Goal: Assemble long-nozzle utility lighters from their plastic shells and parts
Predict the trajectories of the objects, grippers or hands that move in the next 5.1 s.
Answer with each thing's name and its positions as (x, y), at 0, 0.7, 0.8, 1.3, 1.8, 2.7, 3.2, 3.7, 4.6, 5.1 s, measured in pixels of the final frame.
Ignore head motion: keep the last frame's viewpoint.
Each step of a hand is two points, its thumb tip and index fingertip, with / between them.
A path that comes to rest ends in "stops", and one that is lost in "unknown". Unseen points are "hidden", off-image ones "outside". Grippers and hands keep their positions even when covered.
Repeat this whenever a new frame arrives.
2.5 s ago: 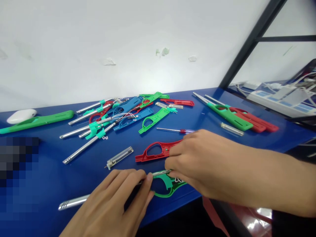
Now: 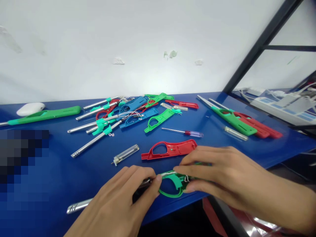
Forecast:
metal nozzle with teal collar and wires: (89, 203) (92, 199) (93, 199) (94, 198) (95, 196) (98, 195) hidden hidden (102, 189) (103, 188)
left hand: (127, 202)/(159, 185) (133, 197)/(163, 181) (131, 196)/(162, 179) (131, 200)/(160, 179) (140, 197)/(160, 176) (143, 192)/(162, 179) unknown

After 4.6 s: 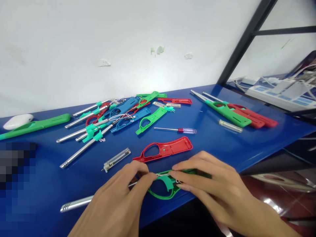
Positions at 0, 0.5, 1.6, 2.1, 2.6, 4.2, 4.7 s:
green lighter shell half: (172, 183) (172, 183) (172, 183) (173, 188) (168, 188) (178, 187) (177, 188)
metal nozzle with teal collar and wires: (89, 200) (89, 199) (96, 195) (94, 204) (91, 207) (91, 220) (91, 221)
left hand: (139, 187)/(158, 179) (137, 183)/(156, 178) (134, 191)/(154, 175) (134, 195)/(153, 184) (134, 193)/(155, 183) (152, 200)/(170, 189) (156, 196)/(168, 192)
right hand: (186, 181)/(171, 180) (184, 183)/(171, 178) (184, 181)/(172, 181) (184, 191)/(168, 177) (168, 194)/(163, 185) (185, 183)/(185, 187) (186, 182)/(183, 187)

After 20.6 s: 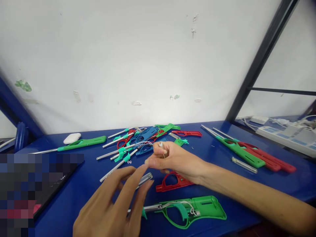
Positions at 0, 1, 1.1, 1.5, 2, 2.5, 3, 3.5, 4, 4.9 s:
clear fuel tank: (162, 148) (166, 156) (164, 156) (164, 157) (164, 160) (158, 157) (158, 155) (158, 156) (159, 158) (160, 163)
left hand: (142, 181)/(146, 166) (149, 148)/(148, 151) (149, 149)/(147, 152) (149, 148)/(145, 150) (146, 147)/(142, 149) (153, 154)/(144, 151) (156, 150)/(149, 155) (154, 151)/(149, 154) (155, 153)/(149, 162) (161, 160)/(154, 166)
right hand: (144, 169)/(166, 154) (156, 163)/(145, 161) (154, 162)/(146, 161) (157, 153)/(149, 159) (161, 150)/(144, 159) (153, 166)/(150, 165) (158, 157)/(149, 158) (161, 157)/(151, 155) (161, 159)/(154, 157) (165, 161)/(154, 157)

